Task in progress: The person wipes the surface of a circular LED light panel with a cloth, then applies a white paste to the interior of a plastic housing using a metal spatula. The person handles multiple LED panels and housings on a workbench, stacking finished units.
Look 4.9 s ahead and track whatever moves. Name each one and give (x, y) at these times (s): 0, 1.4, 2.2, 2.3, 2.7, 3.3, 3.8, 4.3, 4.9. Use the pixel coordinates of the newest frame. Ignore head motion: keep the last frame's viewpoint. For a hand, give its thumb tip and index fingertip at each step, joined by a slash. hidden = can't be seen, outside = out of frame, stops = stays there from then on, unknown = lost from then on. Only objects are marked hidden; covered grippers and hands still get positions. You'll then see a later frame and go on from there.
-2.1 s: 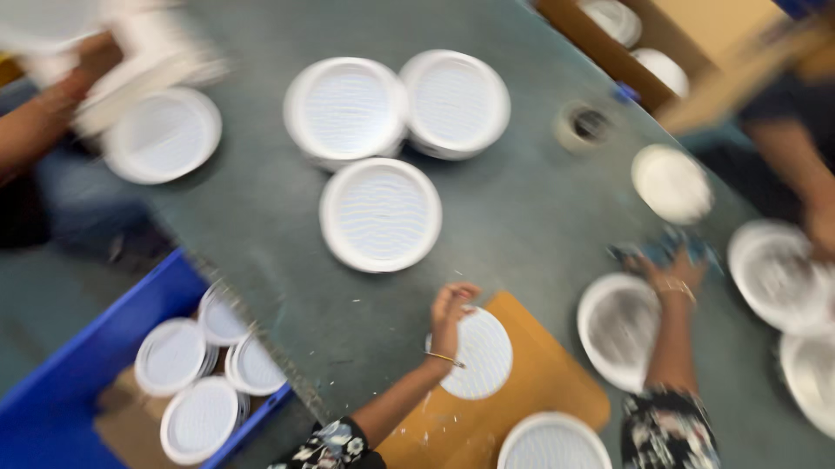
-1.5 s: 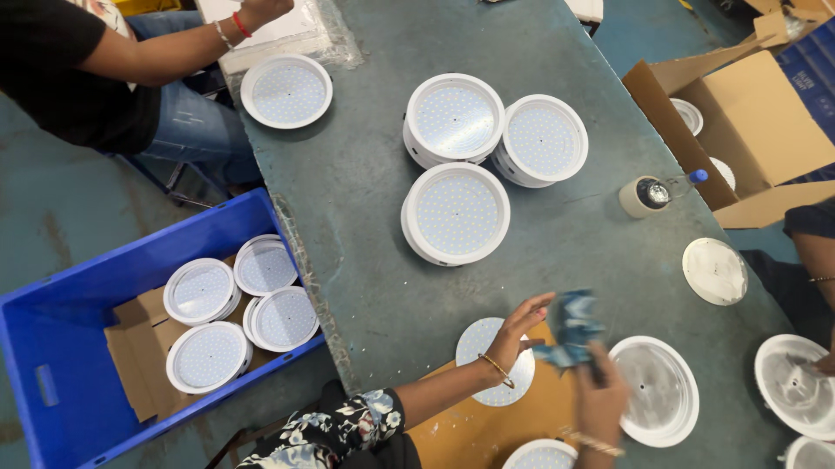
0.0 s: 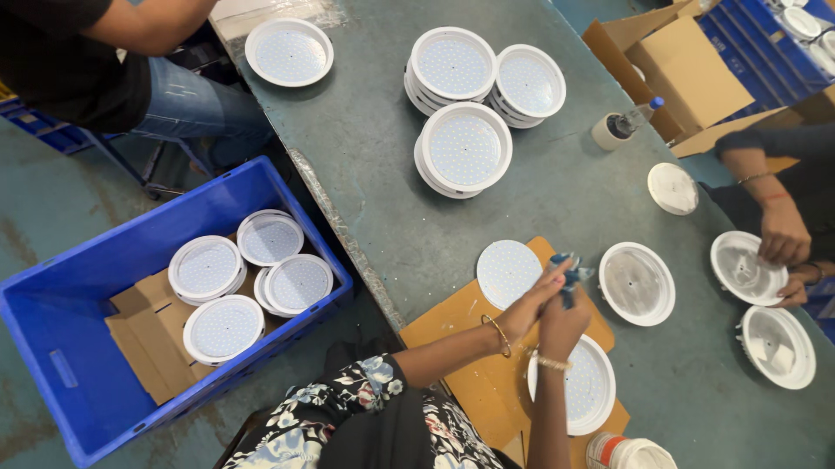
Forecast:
blue patterned cloth: (569, 275) (526, 307) (543, 294) (566, 298) (566, 313) (542, 300) (612, 306) (573, 289) (602, 317)
left hand: (557, 277)/(570, 259) (540, 259)/(561, 242) (546, 258)/(573, 243) (532, 249)/(563, 237) (496, 226)/(548, 225) (532, 261)/(564, 286) (554, 266)/(585, 287) (560, 296)/(571, 327) (581, 301)/(580, 296)
right hand: (555, 281)/(557, 278) (529, 312)/(529, 308) (544, 307)/(541, 304) (565, 300)/(560, 294) (578, 332)/(572, 323) (532, 318)/(554, 291) (643, 306)/(624, 296) (566, 299)/(578, 290) (619, 313)/(609, 302)

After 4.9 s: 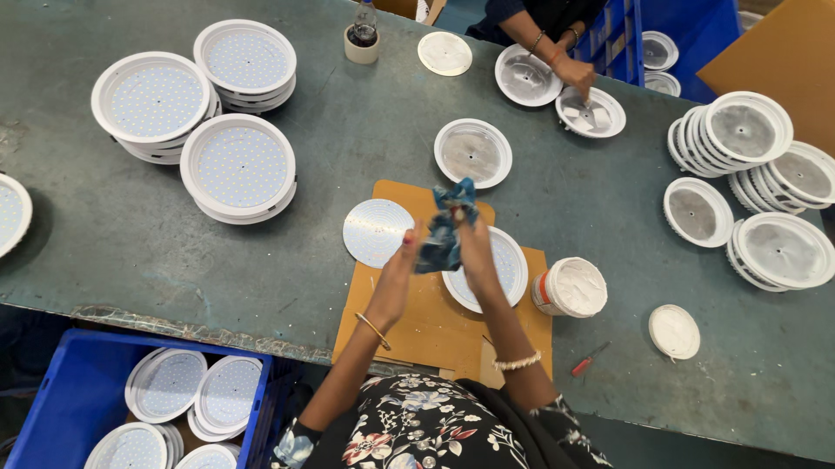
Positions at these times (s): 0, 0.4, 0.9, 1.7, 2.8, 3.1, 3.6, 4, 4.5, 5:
blue patterned cloth: (446, 225) (421, 228) (467, 223) (362, 268) (382, 250) (373, 302) (367, 305) (405, 238) (398, 219) (394, 243)
left hand: (406, 237)/(418, 224) (425, 251)/(440, 281) (401, 231)/(437, 223) (322, 222)/(346, 198) (369, 235)/(400, 215) (368, 240)/(381, 206) (357, 239)/(370, 218) (414, 248)/(437, 241) (404, 242)/(427, 234) (370, 229)/(388, 207)
right hand: (454, 213)/(443, 208) (429, 226)/(430, 250) (489, 198)/(467, 217) (372, 290)/(367, 250) (375, 253)/(375, 215) (369, 320)/(346, 277) (365, 316)/(335, 281) (388, 236)/(377, 209) (384, 217)/(377, 194) (395, 247)/(394, 214)

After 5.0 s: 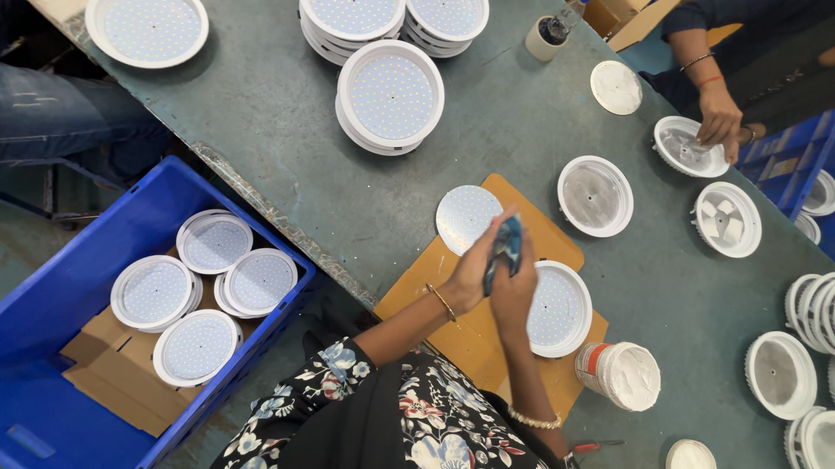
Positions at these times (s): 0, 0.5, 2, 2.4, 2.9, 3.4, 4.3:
blue patterned cloth: (505, 248) (484, 274) (462, 258) (491, 255) (467, 256) (451, 249) (506, 256)
left hand: (492, 224)/(514, 211) (505, 328)/(510, 325) (464, 222)/(484, 234) (487, 251)/(500, 255) (467, 229)/(479, 253) (440, 217)/(476, 226) (516, 245)/(506, 276)
right hand: (506, 253)/(521, 223) (485, 275)/(479, 269) (465, 290)/(476, 250) (484, 273)/(479, 255) (451, 294)/(470, 254) (568, 275)/(504, 247) (507, 284)/(481, 265)

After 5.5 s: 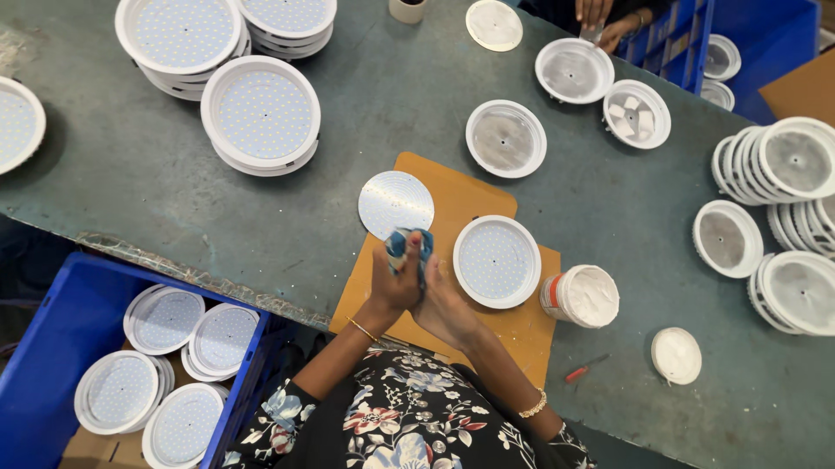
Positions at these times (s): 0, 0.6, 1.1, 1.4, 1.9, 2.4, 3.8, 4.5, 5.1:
blue patterned cloth: (408, 251) (433, 263) (395, 237) (403, 243) (399, 242) (483, 222) (501, 255) (433, 259) (391, 269)
left hand: (419, 236)/(422, 257) (440, 252)/(430, 261) (393, 216)/(409, 236) (411, 233)/(412, 253) (387, 217)/(398, 208) (458, 257)/(466, 211) (355, 216)/(377, 276) (371, 286)/(401, 261) (372, 268)/(402, 250)
right hand: (436, 260)/(396, 252) (448, 245)/(416, 246) (401, 280)/(386, 271) (418, 263)/(383, 266) (394, 278)/(407, 231) (490, 213)/(485, 200) (542, 253)/(515, 231) (436, 270)/(429, 249) (400, 288)/(407, 238)

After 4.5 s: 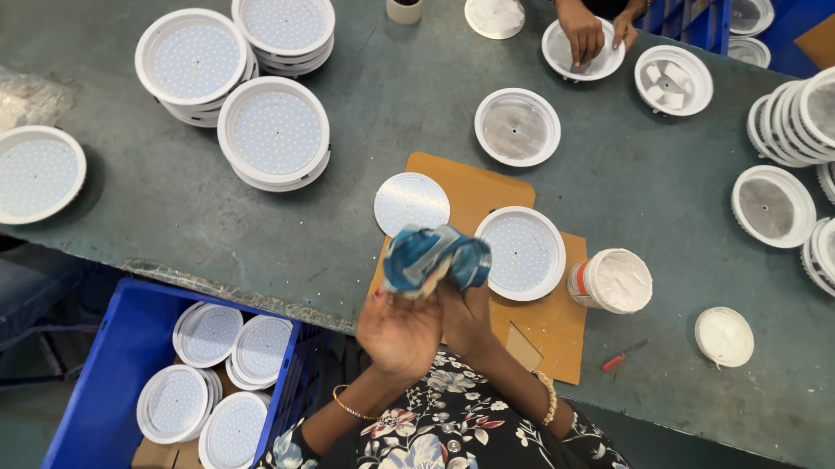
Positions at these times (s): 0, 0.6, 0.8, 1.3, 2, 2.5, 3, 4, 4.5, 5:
blue patterned cloth: (434, 259) (395, 272) (435, 243) (436, 248) (447, 245) (452, 236) (391, 257) (441, 347) (414, 289) (442, 307)
left hand: (375, 291)/(403, 264) (379, 273)/(407, 253) (396, 260)/(416, 261) (349, 242)/(377, 277) (386, 304)/(406, 326) (422, 279)/(407, 238) (343, 257)/(378, 236) (432, 284)/(455, 268) (421, 299)/(428, 280) (426, 319)/(437, 291)
right hand: (439, 269)/(431, 250) (402, 290)/(403, 241) (433, 249)/(422, 242) (448, 263)/(429, 232) (455, 255)/(440, 240) (447, 265)/(438, 241) (427, 299)/(478, 196) (429, 309)/(379, 299) (433, 293)/(390, 245) (398, 340)/(339, 343)

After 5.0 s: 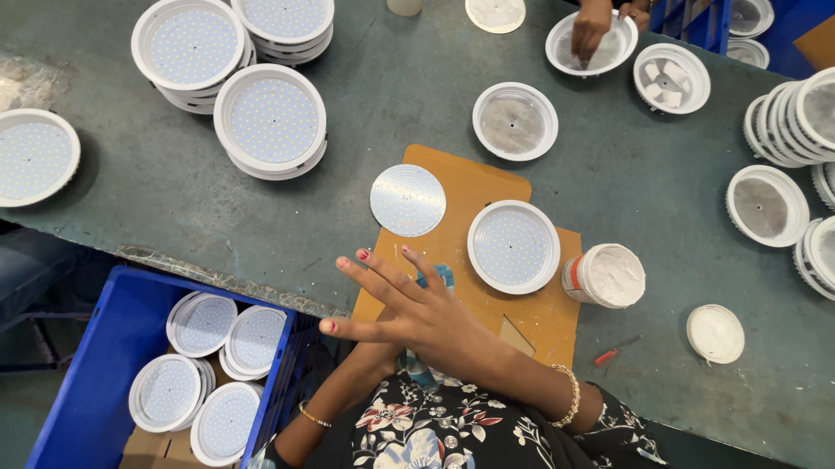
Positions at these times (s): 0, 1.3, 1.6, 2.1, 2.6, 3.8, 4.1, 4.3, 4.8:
blue patterned cloth: (433, 293) (451, 298) (404, 271) (415, 270) (404, 287) (403, 274) (380, 249) (401, 232) (458, 207)
left hand: (417, 306)/(428, 278) (420, 303)/(433, 274) (385, 253)/(410, 245) (425, 269)/(429, 264) (406, 257)/(401, 242) (379, 262)/(406, 259) (364, 238)/(395, 231) (343, 227)/(408, 214) (282, 221)/(344, 175)
right hand: (388, 325)/(327, 327) (399, 387)/(346, 352) (546, 234)/(478, 181) (527, 236)/(468, 181) (498, 256)/(441, 195) (478, 260)/(410, 219) (412, 298)/(393, 244) (424, 257)/(404, 219) (464, 213)/(474, 209)

